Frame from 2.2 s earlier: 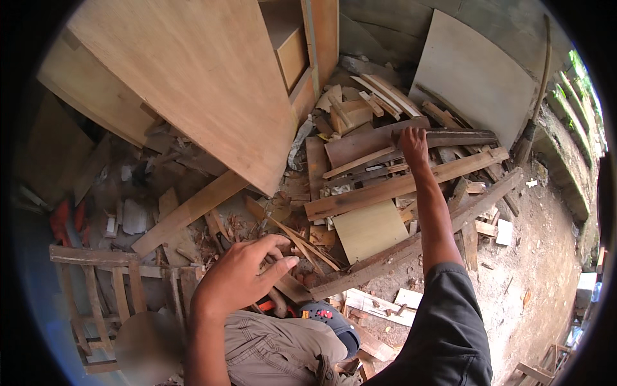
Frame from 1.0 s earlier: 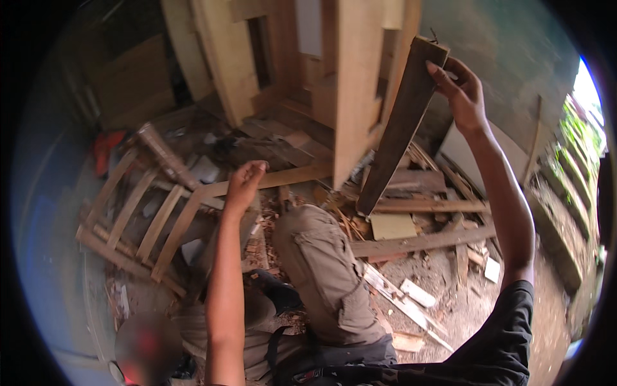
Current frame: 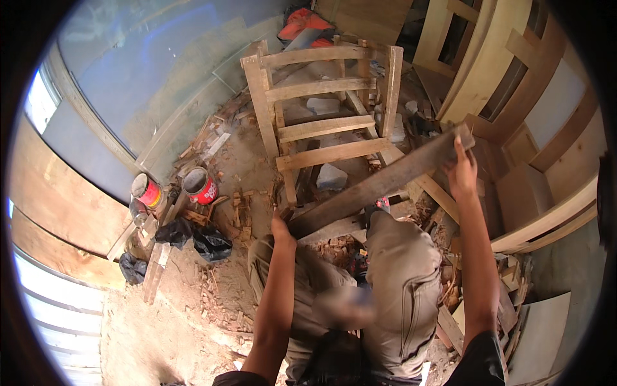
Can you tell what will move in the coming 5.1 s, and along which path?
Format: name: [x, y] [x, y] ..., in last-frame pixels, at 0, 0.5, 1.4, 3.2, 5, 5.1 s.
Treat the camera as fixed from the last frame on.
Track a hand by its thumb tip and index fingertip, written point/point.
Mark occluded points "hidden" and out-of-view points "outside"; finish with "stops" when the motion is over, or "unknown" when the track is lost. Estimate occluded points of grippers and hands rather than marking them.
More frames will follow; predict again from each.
dark wooden plank with a nail: [381, 183] [348, 209] [324, 135] [381, 191] [442, 233] [442, 233]
left hand: [275, 206]/[288, 207] [258, 190]/[265, 191] [239, 123]/[242, 122] [289, 145]/[297, 141] [329, 193]/[327, 183] [322, 190]/[320, 182]
right hand: [457, 137]/[453, 139] [418, 180]/[419, 189] [392, 112]/[392, 120] [448, 182]/[440, 188] [385, 282]/[392, 276] [381, 284]/[388, 277]

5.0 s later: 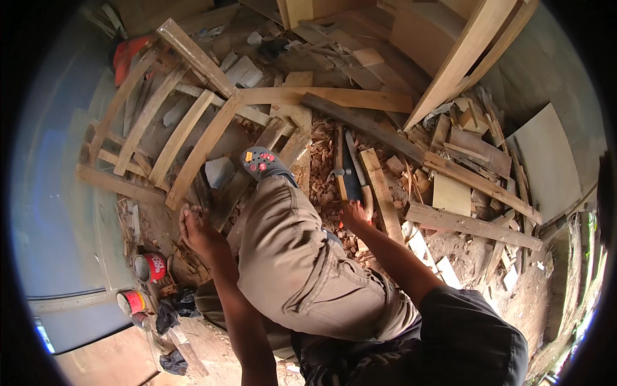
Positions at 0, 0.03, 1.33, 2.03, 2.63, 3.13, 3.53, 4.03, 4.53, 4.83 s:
long light-brown wooden beam: [484, 186] [484, 186] [486, 184] [486, 186] [515, 212] [497, 237] [510, 239] [474, 225] [477, 221] [508, 220]
hammer: [341, 187] [337, 189] [349, 227] stops
left hand: [197, 212]/[191, 204] [191, 215]/[187, 208] [340, 192]/[336, 172] [313, 173]/[309, 162] [347, 170]/[345, 156] [443, 232]/[432, 187] [401, 225]/[406, 175] [375, 222]/[400, 198] [363, 196]/[392, 184] [345, 203]/[358, 171]
right hand: [342, 215]/[346, 203] [340, 219]/[343, 206] [437, 173]/[447, 157] [449, 173]/[451, 166] [491, 219]/[511, 203] [441, 237]/[457, 211] [432, 223]/[451, 195] [480, 238]/[455, 233] [479, 199]/[471, 193] [501, 200]/[498, 196]

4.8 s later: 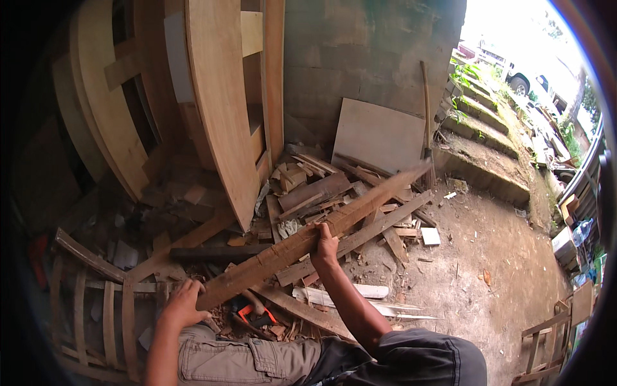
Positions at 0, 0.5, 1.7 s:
long light-brown wooden beam: [313, 234] [281, 152] [162, 332]
left hand: [207, 315]/[199, 291] [179, 281]/[171, 267] outside
right hand: [317, 223]/[316, 221] [300, 258]/[303, 225] [186, 289]/[162, 287]

